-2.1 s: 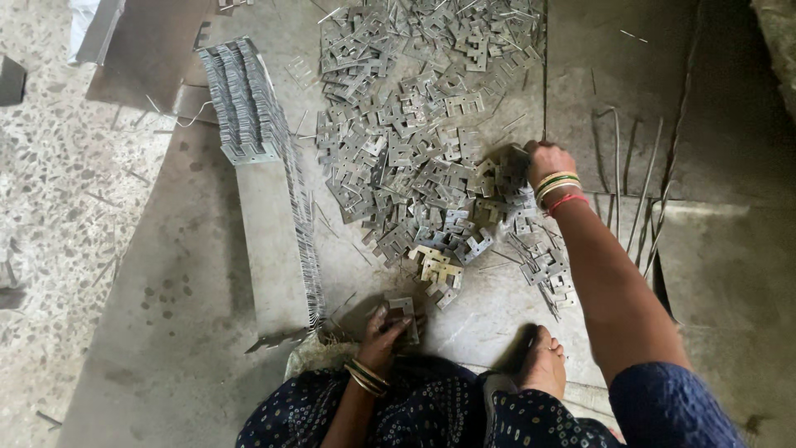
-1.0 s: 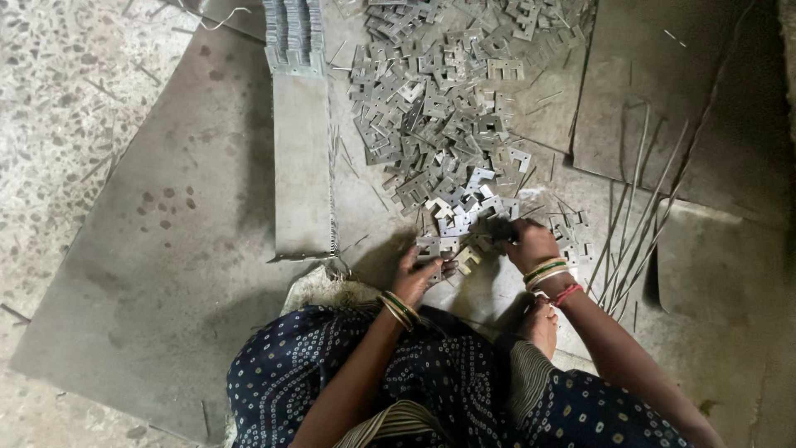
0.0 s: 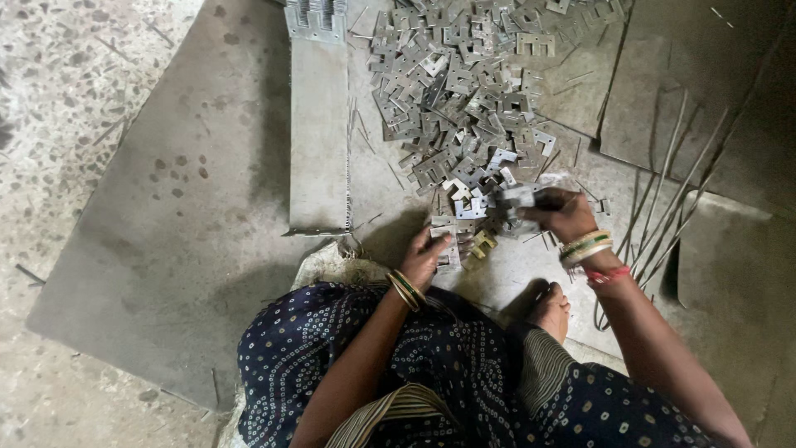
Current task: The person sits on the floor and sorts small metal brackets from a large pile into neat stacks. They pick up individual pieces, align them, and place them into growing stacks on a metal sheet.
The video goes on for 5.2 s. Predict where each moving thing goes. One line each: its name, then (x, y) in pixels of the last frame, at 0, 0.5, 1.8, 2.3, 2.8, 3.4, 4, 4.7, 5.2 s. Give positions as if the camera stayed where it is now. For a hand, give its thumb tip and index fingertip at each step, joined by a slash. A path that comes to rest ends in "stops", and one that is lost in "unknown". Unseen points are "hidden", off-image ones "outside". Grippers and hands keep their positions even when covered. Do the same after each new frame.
stack of E-shaped metal brackets: (445, 241) (439, 242) (445, 241) (440, 238) (428, 232) (416, 240) (424, 241) (431, 244) (426, 238)
left hand: (451, 233)/(444, 220) (450, 238)/(444, 220) (446, 231)/(438, 221) (445, 225)/(443, 214) (435, 221)/(434, 206) (423, 219)/(421, 211) (434, 224)/(406, 217) (425, 219)/(439, 226) (426, 214)/(432, 211)
right hand: (513, 210)/(520, 202) (503, 208)/(519, 199) (514, 192)/(536, 194) (518, 203)/(527, 201) (491, 256)/(488, 243) (470, 230)/(463, 206) (456, 238)/(466, 210) (486, 217)/(469, 185) (467, 214)/(466, 198)

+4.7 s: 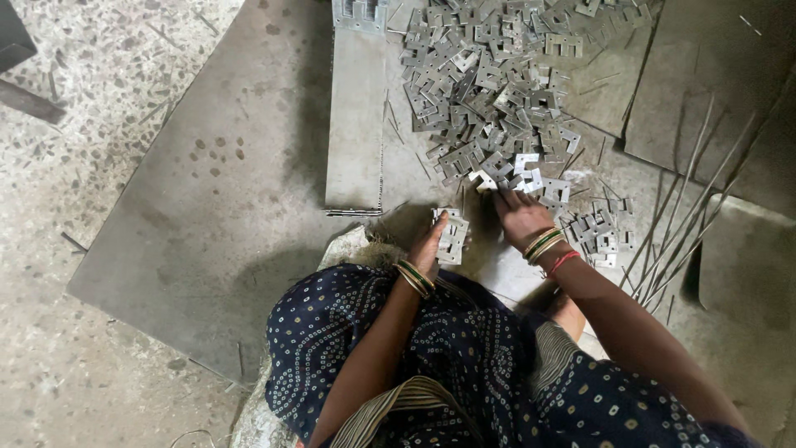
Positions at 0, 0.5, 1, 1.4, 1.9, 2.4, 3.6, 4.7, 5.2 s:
left hand: (446, 212)/(459, 220) (447, 207)/(453, 205) (450, 220)/(446, 209) (450, 212)/(457, 207) (445, 207)/(451, 203) (437, 212)/(444, 210) (426, 204)/(454, 207) (443, 207)/(467, 219) (424, 207)/(437, 206)
right hand: (506, 212)/(491, 180) (489, 207)/(489, 191) (505, 173)/(514, 155) (513, 188)/(515, 169) (499, 209)/(508, 198) (509, 171)/(520, 168) (532, 212)/(560, 200) (535, 212)/(524, 199) (562, 209)/(563, 200)

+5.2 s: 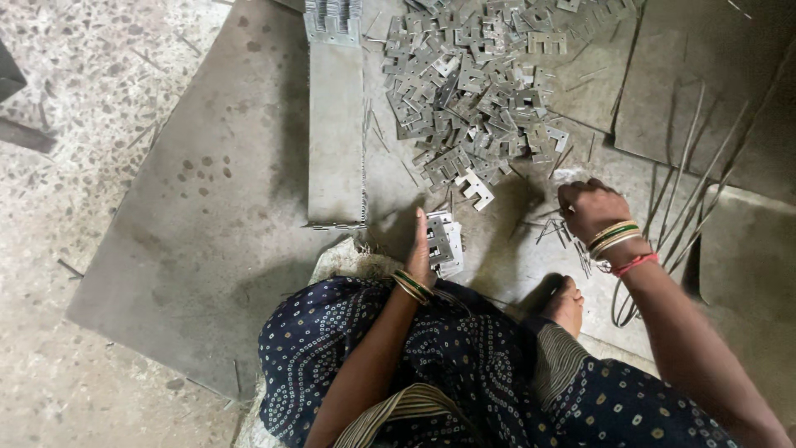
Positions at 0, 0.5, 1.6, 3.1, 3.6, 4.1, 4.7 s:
stack of E-shaped metal brackets: (443, 241) (436, 244) (439, 241) (420, 245) (425, 239) (425, 240) (436, 242)
single E-shaped metal bracket: (474, 190) (474, 190) (491, 212) hidden hidden hidden hidden
left hand: (415, 214)/(431, 211) (413, 215)/(438, 214) (415, 212)/(438, 222) (411, 226)/(420, 217) (405, 212)/(427, 219) (401, 213)/(429, 216) (456, 236)/(452, 223)
right hand: (556, 207)/(557, 198) (542, 203)/(560, 199) (494, 214)/(491, 207) (442, 206)/(422, 178) (558, 198)/(560, 183) (537, 223)/(549, 207) (490, 232)/(484, 215)

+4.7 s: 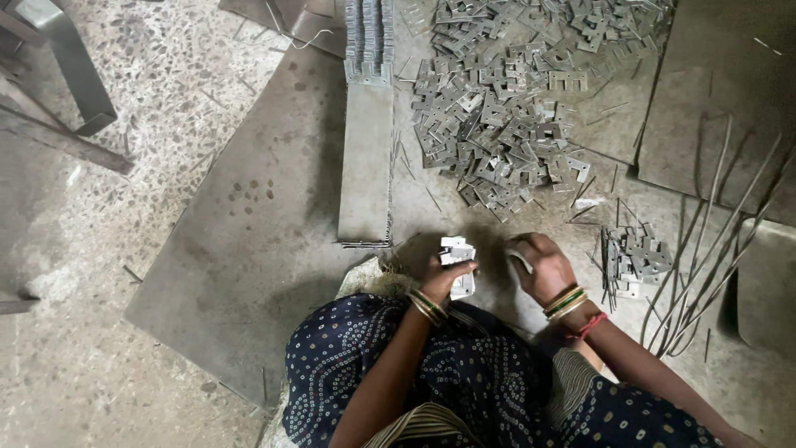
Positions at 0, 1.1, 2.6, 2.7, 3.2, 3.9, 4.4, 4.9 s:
stack of E-shaped metal brackets: (459, 266) (485, 263) (496, 272) (492, 269) (428, 195) (385, 94) hidden hidden
left hand: (478, 261)/(475, 249) (440, 233)/(462, 216) (488, 248)/(469, 222) (472, 248)/(453, 223) (400, 240)/(369, 241) (410, 255)/(380, 251) (420, 260)/(377, 243) (468, 288)/(459, 273)
right hand: (512, 259)/(506, 242) (497, 286)/(507, 232) (517, 291)/(503, 249) (517, 290)/(500, 246) (433, 214)/(437, 172) (377, 116)/(366, 58) (494, 134)/(520, 97) (489, 191)/(498, 155)

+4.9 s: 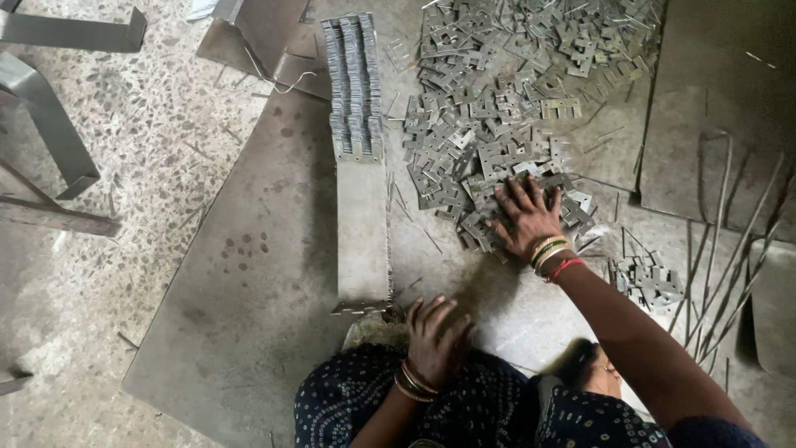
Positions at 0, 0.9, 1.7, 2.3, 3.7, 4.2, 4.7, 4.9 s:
stack of E-shaped metal brackets: hidden (444, 304) (461, 286) (467, 283) hidden hidden (468, 288) (459, 292)
left hand: (476, 327)/(466, 315) (460, 300)/(454, 295) (466, 285)/(465, 278) (470, 289)/(464, 284) unknown
right hand: (488, 222)/(494, 184) (490, 236)/(499, 232) (492, 286)/(483, 271) (518, 276)/(513, 261) unknown

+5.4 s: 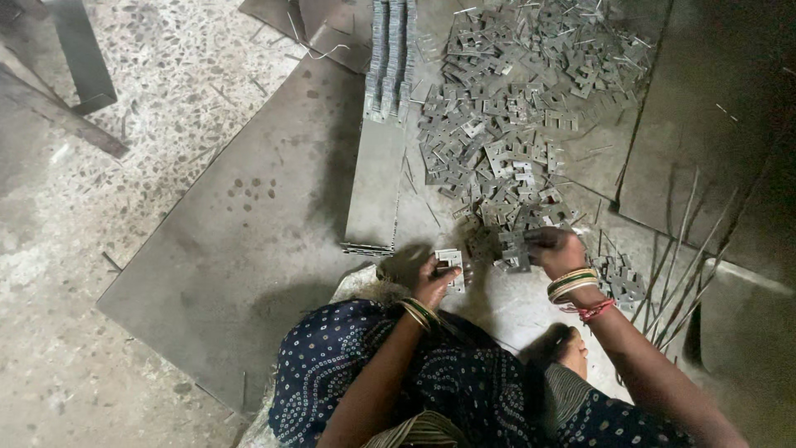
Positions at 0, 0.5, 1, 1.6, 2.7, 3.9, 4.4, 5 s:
single E-shaped metal bracket: hidden hidden hidden hidden hidden hidden (528, 257) (486, 259)
left hand: (463, 261)/(458, 247) (459, 264)/(440, 246) (458, 259)/(451, 247) (455, 264)/(431, 245) (458, 268)/(453, 242) stops
right hand: (521, 244)/(518, 229) (505, 246)/(478, 234) (482, 247)/(490, 228) (507, 214)/(485, 198) (539, 209)/(510, 197) (526, 231)/(533, 230) (538, 253)/(530, 238) (494, 276)/(498, 272)

